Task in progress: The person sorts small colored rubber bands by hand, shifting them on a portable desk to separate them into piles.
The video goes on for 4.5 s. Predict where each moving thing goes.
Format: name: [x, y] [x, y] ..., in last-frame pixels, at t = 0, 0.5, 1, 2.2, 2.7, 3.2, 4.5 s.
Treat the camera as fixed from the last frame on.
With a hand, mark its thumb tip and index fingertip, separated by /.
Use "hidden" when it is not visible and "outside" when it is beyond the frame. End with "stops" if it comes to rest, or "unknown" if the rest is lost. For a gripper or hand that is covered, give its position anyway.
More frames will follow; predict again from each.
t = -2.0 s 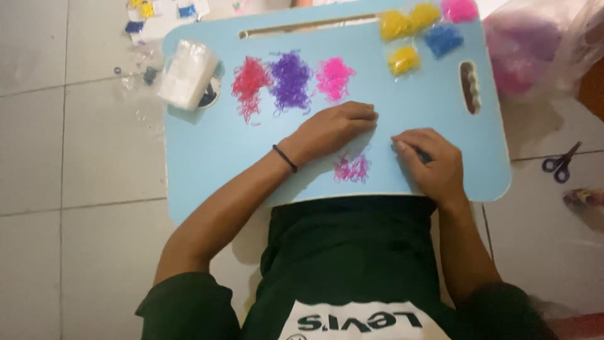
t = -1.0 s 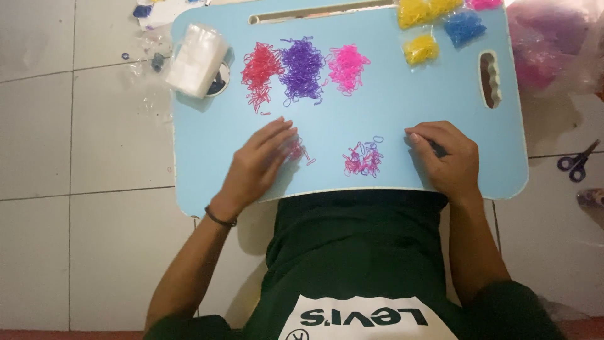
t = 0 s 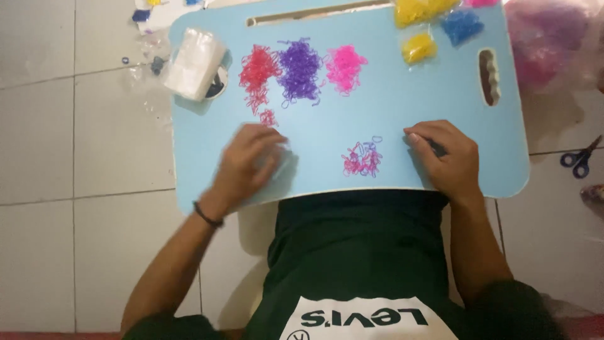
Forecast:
mixed pink and purple rubber bands: [362, 159] [362, 159] [362, 159] [362, 159] hidden hidden [328, 160]
left hand: [278, 151]/[285, 141] [277, 117]/[277, 114] [278, 140]/[276, 138] [279, 117]/[289, 107] [407, 187]/[413, 141] [360, 158]/[365, 112] [323, 165]/[326, 143]
right hand: [412, 133]/[407, 132] [412, 133]/[407, 131] [412, 133]/[407, 131] [413, 138]/[408, 137] [413, 138]/[407, 137] [412, 137]/[406, 136] [339, 160]/[324, 144]

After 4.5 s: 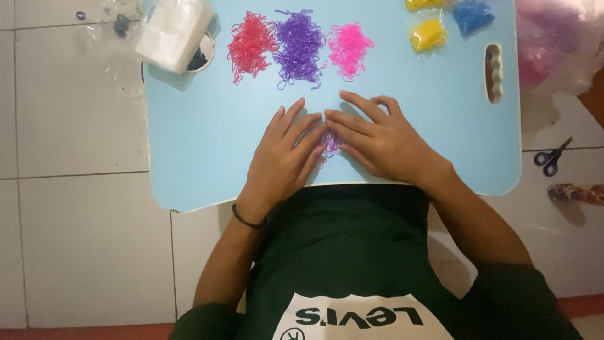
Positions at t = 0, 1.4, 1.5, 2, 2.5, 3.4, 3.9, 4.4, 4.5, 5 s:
left hand: [324, 149]/[329, 125] [330, 157]/[337, 129] [330, 156]/[336, 128] [328, 154]/[336, 128] [329, 152]/[333, 131] [339, 171]/[350, 148] [338, 168]/[346, 150] [338, 165]/[344, 147] [333, 157]/[338, 141] [320, 145]/[323, 133]
right hand: [341, 144]/[327, 126] [347, 149]/[339, 134] [350, 149]/[343, 133] [349, 155]/[343, 139] [362, 134]/[363, 135] [362, 155]/[356, 149] [360, 148]/[351, 139] [371, 125]/[367, 121] [374, 122]/[379, 121] [361, 152]/[354, 147]

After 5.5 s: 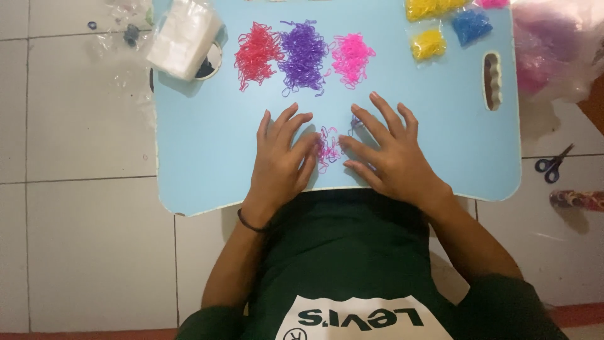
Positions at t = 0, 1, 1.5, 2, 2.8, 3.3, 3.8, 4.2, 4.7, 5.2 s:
left hand: [319, 148]/[322, 138] [319, 150]/[322, 138] [322, 149]/[325, 138] [322, 149]/[324, 138] [321, 150]/[323, 138] [320, 149]/[322, 137] [318, 149]/[322, 136] [319, 149]/[321, 137] [318, 147]/[322, 137] [324, 159]/[334, 151]
right hand: [346, 161]/[339, 143] [390, 153]/[379, 146] [389, 145]/[380, 136] [383, 133]/[377, 130] [379, 130]/[367, 126] [391, 140]/[368, 132] [376, 157]/[359, 152] [378, 159]/[365, 161] [376, 160]/[364, 153] [367, 169]/[354, 165]

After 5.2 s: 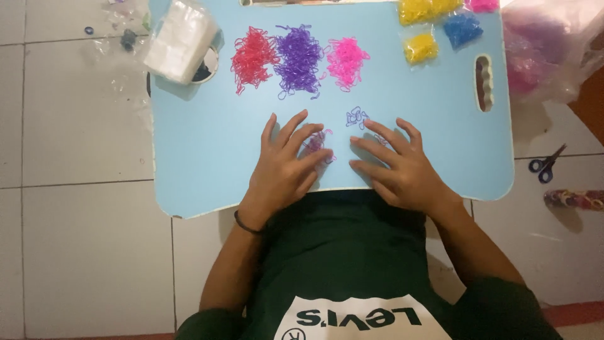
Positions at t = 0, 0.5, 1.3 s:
right hand: [365, 171]/[352, 166] [379, 177]/[367, 177] [341, 161]/[339, 159]

